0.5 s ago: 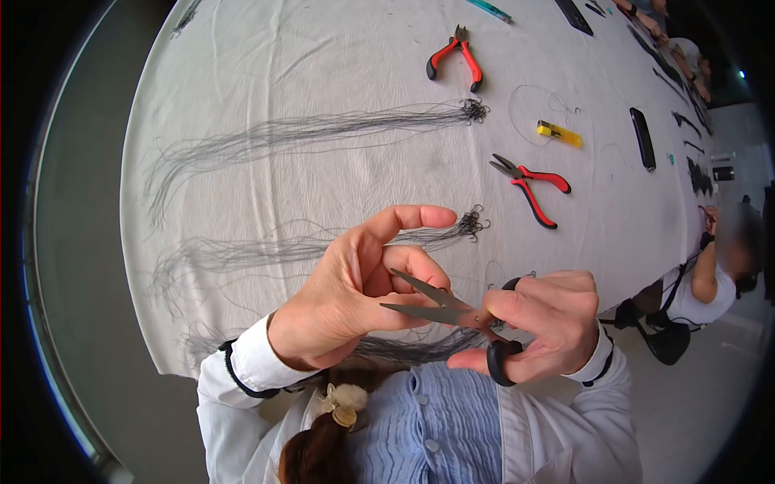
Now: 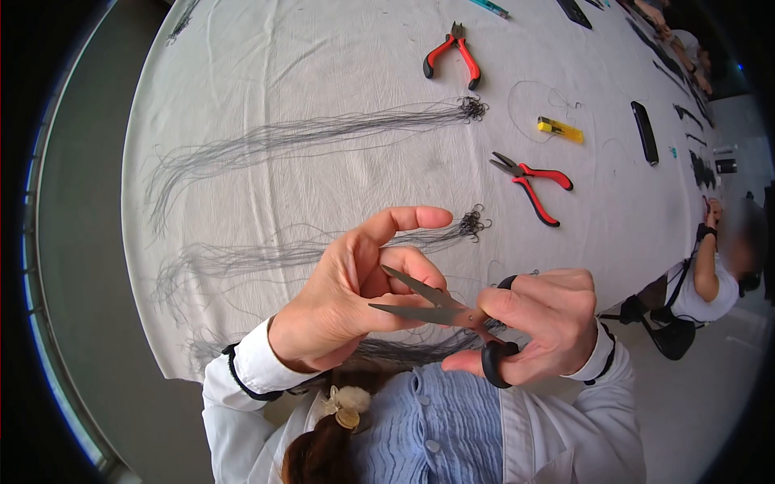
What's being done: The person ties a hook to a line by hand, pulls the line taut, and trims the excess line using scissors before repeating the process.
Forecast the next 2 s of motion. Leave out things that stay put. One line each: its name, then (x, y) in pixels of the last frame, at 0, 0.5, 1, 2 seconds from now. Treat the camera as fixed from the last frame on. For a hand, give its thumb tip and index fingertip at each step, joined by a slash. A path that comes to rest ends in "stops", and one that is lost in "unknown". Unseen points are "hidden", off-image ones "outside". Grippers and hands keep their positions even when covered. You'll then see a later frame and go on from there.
right hand: (458, 362)/(495, 313) (459, 361)/(497, 314) (459, 350)/(502, 313) (456, 334)/(491, 309)

